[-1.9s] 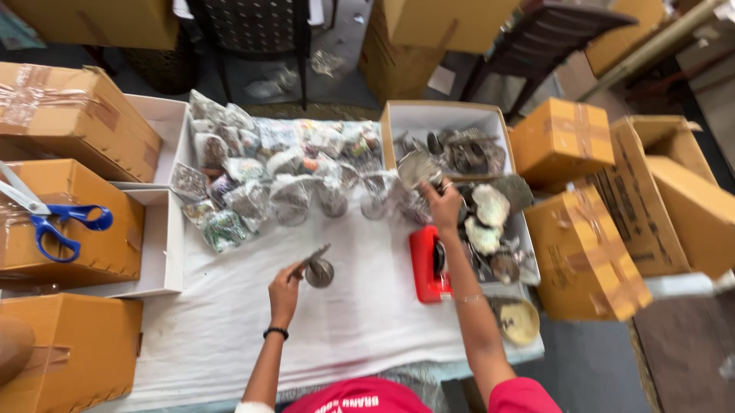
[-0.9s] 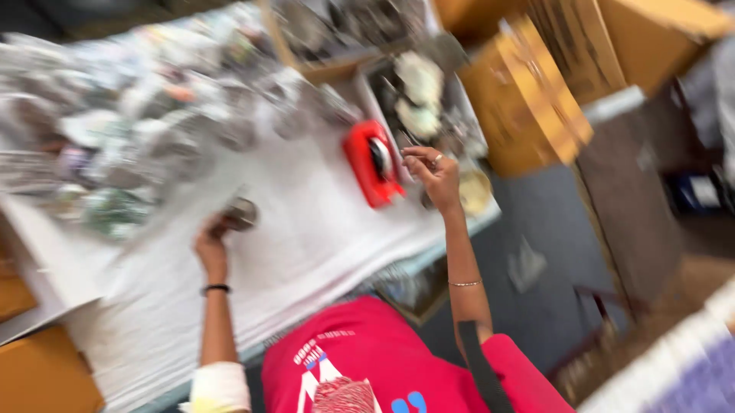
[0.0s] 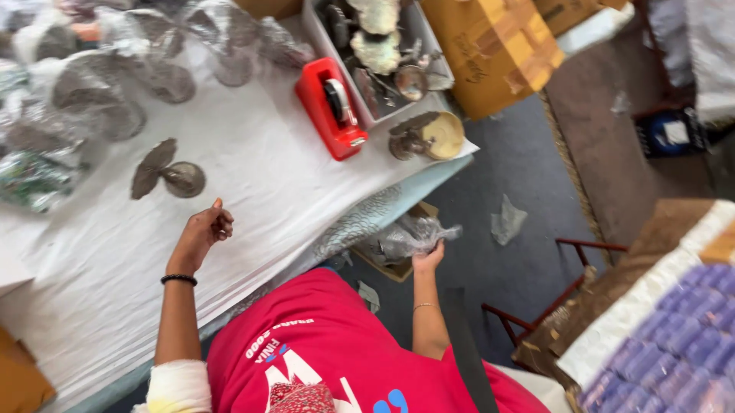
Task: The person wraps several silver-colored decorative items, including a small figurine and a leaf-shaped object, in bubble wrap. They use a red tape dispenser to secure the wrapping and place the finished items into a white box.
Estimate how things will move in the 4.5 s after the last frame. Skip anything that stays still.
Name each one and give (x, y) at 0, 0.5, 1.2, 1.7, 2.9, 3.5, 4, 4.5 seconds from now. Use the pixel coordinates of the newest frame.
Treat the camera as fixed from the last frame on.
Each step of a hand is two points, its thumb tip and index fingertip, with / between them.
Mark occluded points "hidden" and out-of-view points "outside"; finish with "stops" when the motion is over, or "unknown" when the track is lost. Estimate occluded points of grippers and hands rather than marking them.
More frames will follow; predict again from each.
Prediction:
clear bubble wrap sheet: (418, 237) (368, 190) (238, 194) (314, 198) (277, 200) (266, 219) (249, 219) (247, 195)
left hand: (218, 203)/(231, 220) (352, 239)/(356, 208) (215, 206)/(220, 193) (284, 248)/(292, 235) (241, 222)/(245, 216) (205, 251)/(213, 242) (174, 263)/(173, 267) (214, 246)/(195, 237)
right hand: (438, 234)/(431, 225) (405, 197)/(389, 172) (332, 249)/(341, 229) (335, 188)/(340, 182) (334, 202)/(329, 188) (323, 199)/(316, 185) (309, 181)/(313, 180) (261, 168)/(277, 153)

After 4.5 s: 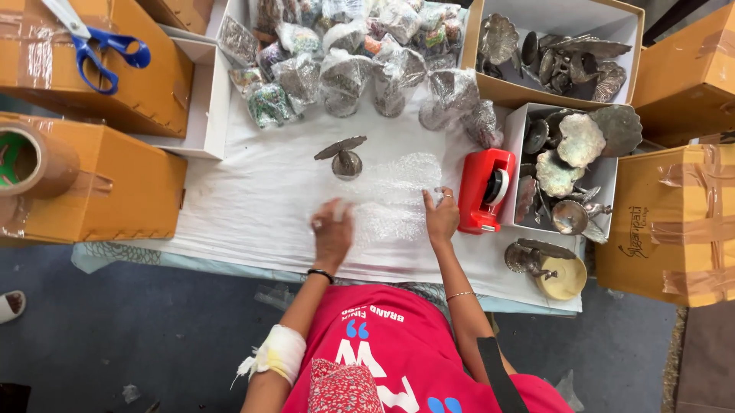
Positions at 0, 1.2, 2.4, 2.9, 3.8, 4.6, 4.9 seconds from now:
silver leaf-shaped figurine on a round base: (343, 157) (404, 188) (373, 183) (368, 182) (355, 184) (366, 187) (356, 194)
clear bubble wrap sheet: (393, 201) (375, 203) (337, 206) stops
left hand: (350, 220)/(345, 204) (362, 244)/(360, 192) (364, 231)/(335, 190) (361, 233)/(338, 189) (340, 216)/(331, 187) (349, 236)/(323, 180) (346, 242)/(322, 182)
right hand: (423, 192)/(441, 189) (415, 178)/(405, 179) (386, 188)/(391, 188) (363, 204)/(373, 191) (353, 214)/(348, 189) (375, 216)/(373, 210) (365, 226)/(365, 217)

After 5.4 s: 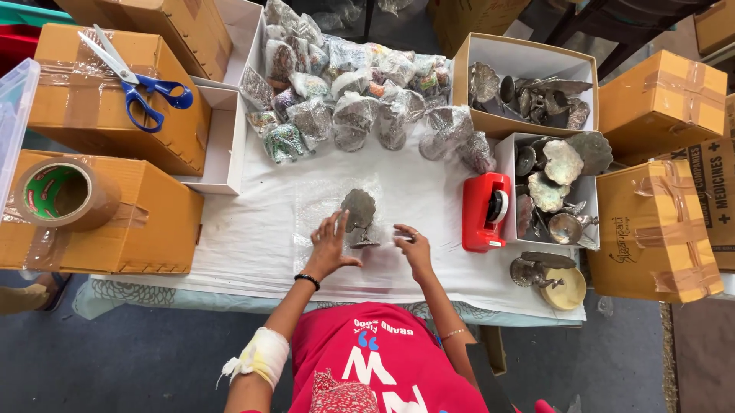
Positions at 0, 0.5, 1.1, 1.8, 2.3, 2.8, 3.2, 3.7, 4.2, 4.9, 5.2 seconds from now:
silver leaf-shaped figurine on a round base: (359, 216) (362, 210) (390, 217) (390, 217) (390, 217) (390, 217) (374, 215) (373, 214) (376, 217) (376, 229) (381, 226)
clear bubble wrap sheet: (342, 221) (345, 219) (370, 196) (377, 210) (378, 216) (366, 212) (362, 212) (363, 216) stops
left hand: (364, 270)/(345, 212) (359, 242)/(365, 212) (370, 231)/(370, 219) (382, 265)/(388, 262) (368, 285)/(394, 265) (371, 276)/(365, 245) (373, 281)/(387, 267) (378, 289)/(391, 275) stops
right hand: (396, 239)/(400, 225) (414, 210)/(391, 180) (486, 356)/(475, 301) (488, 386)/(472, 382) unknown

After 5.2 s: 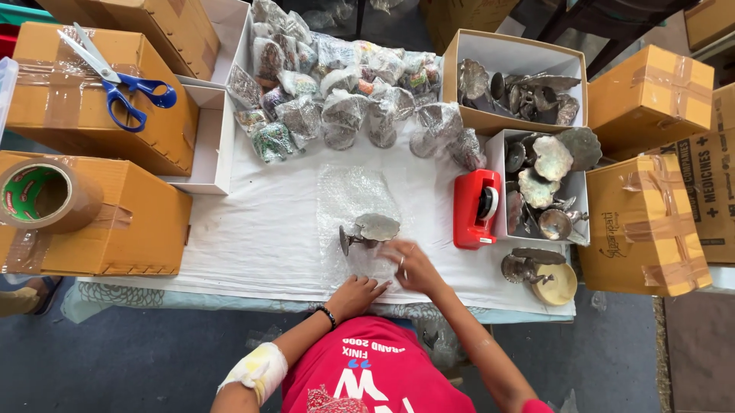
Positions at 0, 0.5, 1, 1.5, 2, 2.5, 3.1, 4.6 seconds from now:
clear bubble wrap sheet: (358, 223) (364, 223) (365, 210) (360, 205) (361, 213) (372, 226) (379, 226) (377, 222)
left hand: (372, 297)/(388, 279) (343, 271)/(343, 266) (343, 220)/(342, 219) (382, 249)/(389, 235) (376, 244)/(383, 231) (376, 235)/(384, 223) (375, 240)/(377, 241) (383, 238)/(385, 234)
right hand: (399, 261)/(376, 241) (415, 265)/(414, 263) (417, 227)/(411, 237) (403, 205)/(408, 200) (376, 200)/(376, 191) (396, 237)/(390, 232) (462, 240)/(464, 230) (394, 237)/(393, 243)

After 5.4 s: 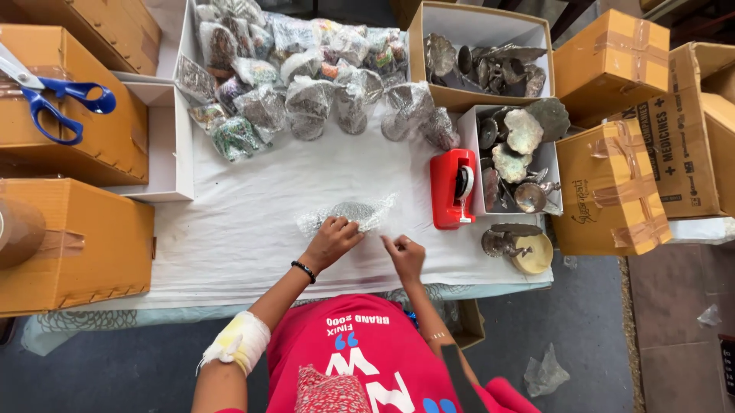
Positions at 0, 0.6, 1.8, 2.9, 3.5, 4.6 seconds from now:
silver leaf-shaped figurine on a round base: (349, 216) (343, 217) (349, 205) stops
clear bubble wrap sheet: (347, 216) (343, 220) (352, 197) (353, 198) (362, 200) (354, 202)
left hand: (352, 237)/(361, 233) (330, 251)/(330, 224) (353, 256)/(357, 247) (361, 222)/(347, 222) (371, 220)/(381, 187) (359, 280)/(361, 275)
right hand: (381, 236)/(393, 247) (362, 227)/(352, 217) (365, 220)/(366, 220) (374, 222)/(368, 215) (484, 223)/(485, 210) (367, 154)/(368, 155)

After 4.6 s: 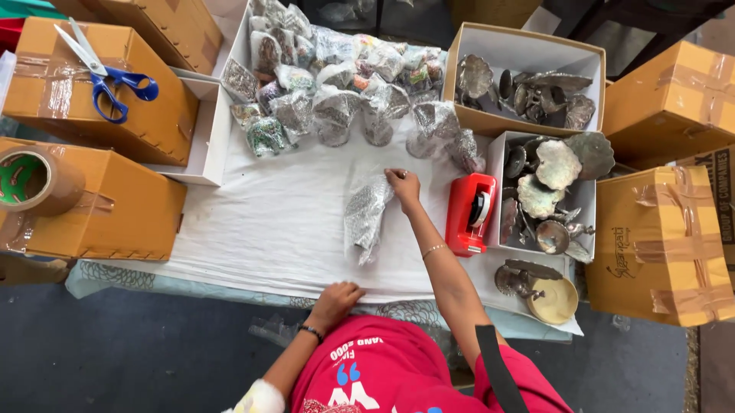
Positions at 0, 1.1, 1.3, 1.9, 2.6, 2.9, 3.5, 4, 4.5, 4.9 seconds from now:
left hand: (357, 292)/(359, 288) (372, 261)/(376, 248) (371, 265)/(375, 254) (360, 252)/(354, 238) (340, 266)/(352, 255) (338, 252)/(339, 247) (348, 246)/(345, 234) (348, 248)/(358, 242) (345, 259)/(356, 245) (348, 246)/(356, 243)
right hand: (386, 170)/(388, 172) (384, 274)/(375, 265) (392, 261)/(389, 251) (376, 251)/(381, 243) (372, 246)/(376, 243) (375, 248)/(373, 244) (367, 263)/(365, 258) (349, 264)/(346, 256) (362, 254)/(365, 248) (367, 252)/(377, 249)

